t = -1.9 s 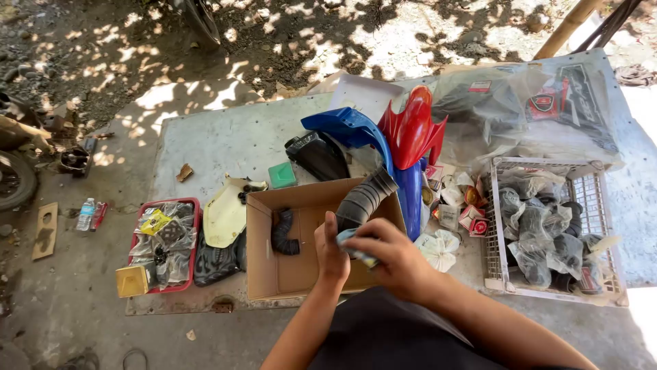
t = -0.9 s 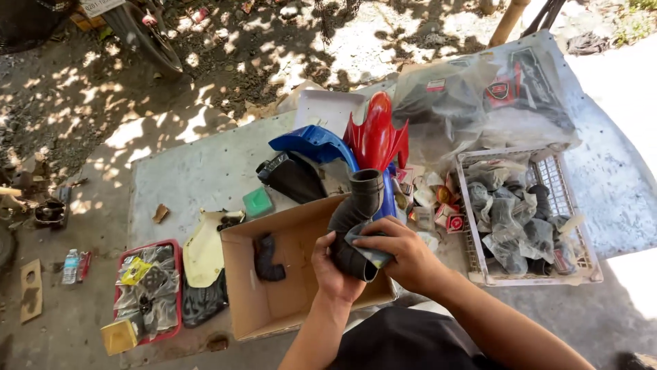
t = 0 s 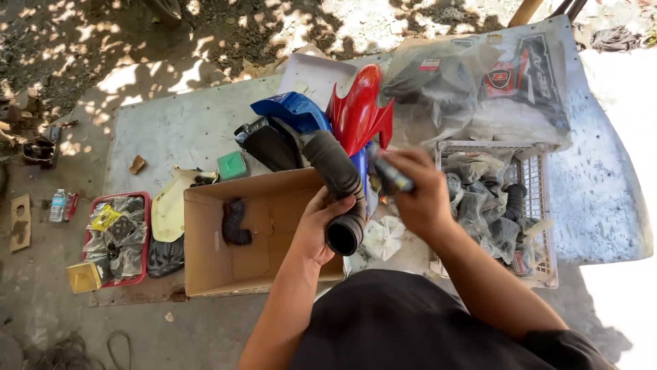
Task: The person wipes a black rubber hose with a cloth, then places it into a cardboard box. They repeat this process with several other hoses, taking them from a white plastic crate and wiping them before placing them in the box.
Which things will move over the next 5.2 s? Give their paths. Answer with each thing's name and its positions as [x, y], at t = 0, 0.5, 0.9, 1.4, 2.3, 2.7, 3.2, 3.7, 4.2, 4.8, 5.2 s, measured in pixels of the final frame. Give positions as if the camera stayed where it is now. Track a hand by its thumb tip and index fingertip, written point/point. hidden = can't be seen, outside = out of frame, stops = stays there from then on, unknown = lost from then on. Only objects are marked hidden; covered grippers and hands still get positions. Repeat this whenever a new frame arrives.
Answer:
black ribbed rubber hose: [345, 187] [333, 192] [332, 199] [319, 203] [318, 204] [298, 204] [306, 193] [321, 210] [320, 213] [320, 208] [321, 207]
blue-grey cloth: [388, 173] [375, 192] [358, 228] [338, 232] [365, 234] [351, 248] [379, 204] [348, 214] [339, 222] [353, 228] [370, 201]
left hand: [357, 200]/[351, 186] [331, 188]/[337, 171] [329, 187]/[334, 165] [308, 180]/[330, 173] [302, 193]/[317, 185] [309, 196]/[295, 170] [321, 200]/[295, 172] [340, 232]/[321, 193] [323, 233]/[317, 189] [317, 227]/[326, 189] [323, 224]/[319, 186]
right hand: [388, 176]/[379, 157] [377, 202]/[366, 174] [375, 239]/[343, 212] [352, 237]/[322, 220] [363, 233]/[347, 222] [354, 253]/[337, 252] [373, 207]/[368, 191] [370, 217]/[332, 205] [358, 228]/[327, 211] [357, 235]/[349, 217] [374, 217]/[365, 186]

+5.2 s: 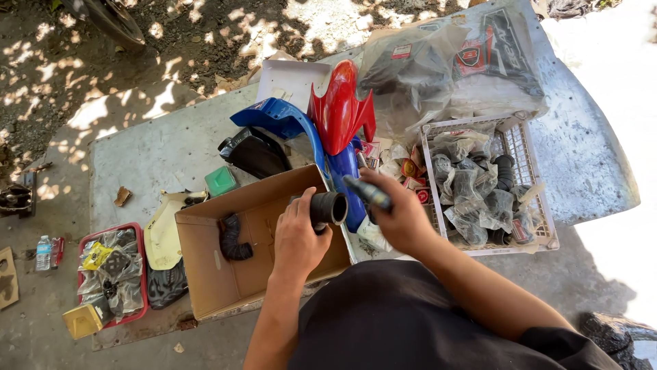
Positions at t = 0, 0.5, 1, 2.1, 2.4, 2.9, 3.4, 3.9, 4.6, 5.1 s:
black ribbed rubber hose: [319, 209] [325, 210] [331, 208] [310, 218] [297, 208] [296, 197] [299, 202] [294, 218] [308, 210] [312, 211]
blue-grey cloth: [368, 193] [361, 218] [359, 215] [362, 200] [322, 252] [322, 220] [327, 208] [359, 173] [327, 229] [337, 221]
left hand: [324, 226]/[314, 188] [327, 229]/[320, 189] [332, 233]/[321, 189] [320, 206]/[301, 190] [288, 195]/[284, 190] [307, 199]/[293, 186] [303, 204]/[292, 191] [283, 220]/[289, 193] [293, 204]/[308, 192] [296, 201]/[310, 194]
right hand: [374, 208]/[360, 179] [359, 225]/[348, 197] [367, 223]/[345, 209] [353, 201]/[343, 184] [330, 255]/[302, 238] [345, 238]/[318, 197] [342, 227]/[322, 189] [377, 180]/[366, 156] [345, 243]/[313, 233] [349, 225]/[326, 220]

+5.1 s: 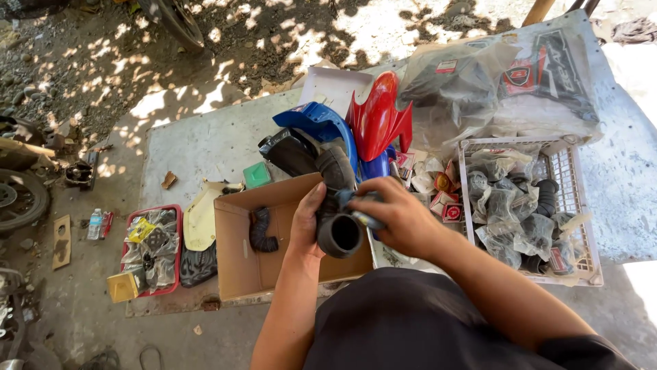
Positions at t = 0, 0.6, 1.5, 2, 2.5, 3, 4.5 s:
black ribbed rubber hose: [337, 197] [319, 190] [352, 198] [350, 200] [315, 206] [278, 223] [273, 228]
blue-grey cloth: [359, 208] [372, 236] [397, 157] [381, 191] [377, 209] [303, 238] [291, 185]
left hand: [322, 186]/[337, 182] [339, 186]/[319, 158] [359, 205]/[344, 172] [336, 183]/[339, 164] [298, 197]/[302, 187] [273, 210]/[263, 210] [288, 176]/[285, 172]
right hand: [371, 213]/[349, 205] [374, 248]/[367, 243] [388, 175]/[381, 164] [379, 195]/[366, 177] [376, 209]/[364, 207] [273, 245]/[282, 235] [285, 186]/[288, 180]

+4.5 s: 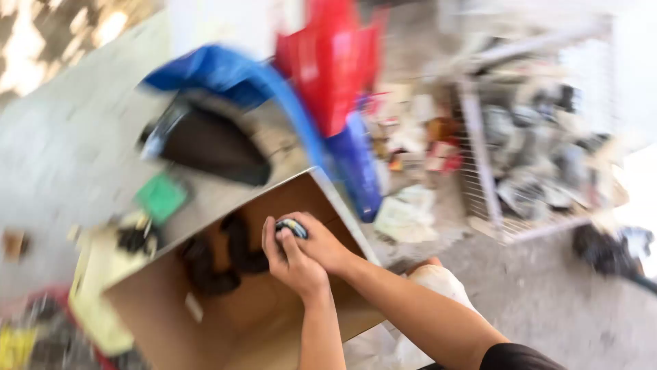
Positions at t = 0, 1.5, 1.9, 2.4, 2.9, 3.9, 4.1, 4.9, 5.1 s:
blue-grey cloth: [291, 228] outside [549, 304] outside outside outside outside outside outside
left hand: [287, 228]/[274, 218] [590, 151]/[590, 152] [503, 272]/[504, 259] outside outside outside/[392, 346] outside outside outside
right hand: [283, 239]/[278, 219] outside [565, 343]/[553, 288] outside outside outside outside outside outside

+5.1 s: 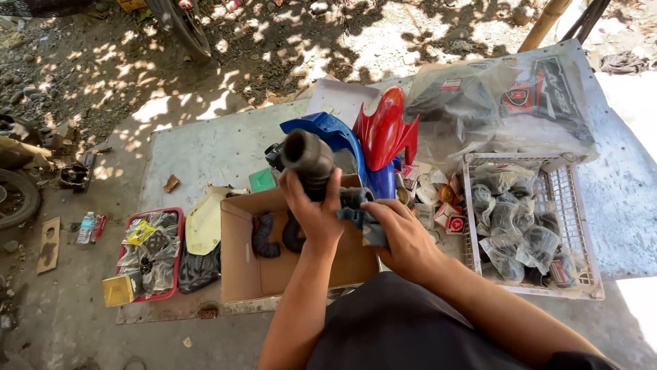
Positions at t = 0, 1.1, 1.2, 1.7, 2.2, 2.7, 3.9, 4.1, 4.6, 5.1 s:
blue-grey cloth: [366, 225] [374, 210] [374, 223] [385, 184] [390, 187] [403, 181] [360, 244] [382, 173] [383, 174] [375, 202]
black ribbed rubber hose: [318, 182] [347, 182] [341, 180] [366, 203] [370, 208] [372, 203] [343, 184] [352, 187] [337, 181] [348, 194]
left hand: [341, 168]/[299, 155] [348, 177]/[345, 173] [332, 176]/[333, 171] [374, 189]/[373, 178] [364, 189]/[360, 173] [395, 202]/[364, 186] [357, 181]/[333, 161] [361, 182]/[341, 158] [322, 182]/[333, 176] [336, 197]/[341, 178]
right hand: [376, 236]/[365, 204] [383, 227]/[366, 204] [386, 238]/[366, 215] [396, 204]/[373, 173] [393, 195]/[388, 178] [401, 184]/[404, 175] [380, 246]/[356, 240] [403, 184]/[378, 162] [408, 186]/[386, 161] [387, 214]/[367, 189]

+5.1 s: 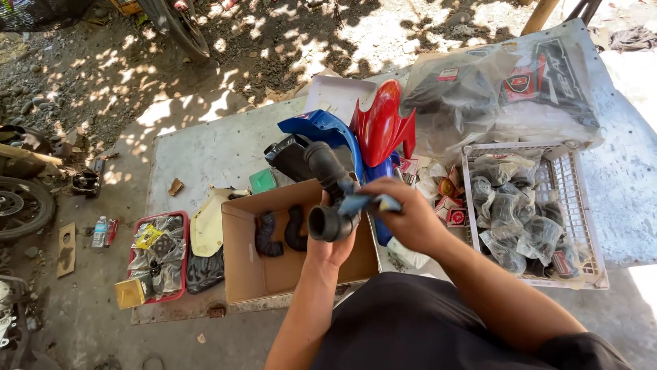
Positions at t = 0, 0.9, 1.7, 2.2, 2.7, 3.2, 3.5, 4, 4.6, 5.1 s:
black ribbed rubber hose: [293, 229] [293, 229] [293, 229] [293, 229] [293, 229] [285, 226] [278, 231] [264, 225] [264, 215] [336, 167]
blue-grey cloth: [364, 201] [356, 188] [338, 243] [294, 242] [311, 232] [300, 235] [294, 239] [291, 234] [289, 235] [369, 177]
black ribbed rubber hose: [340, 194] [361, 220] [315, 193] [281, 228] [304, 215] [310, 214] [298, 219] [289, 215] [288, 217] hidden
left hand: [328, 198]/[333, 178] [350, 213]/[355, 204] [284, 189]/[298, 174] [292, 238]/[268, 227] [294, 226]/[295, 217] [280, 227]/[277, 238] [277, 233]/[275, 246] [269, 234]/[267, 243] [267, 228]/[263, 242] [358, 191]/[360, 187]
right hand: [378, 213]/[356, 189] [379, 206]/[350, 181] [345, 253]/[332, 230] [274, 235]/[296, 222] [298, 222]/[314, 222] [299, 226]/[319, 216] [292, 236]/[304, 224] [290, 229]/[292, 221] [292, 235]/[289, 227] [363, 180]/[369, 166]

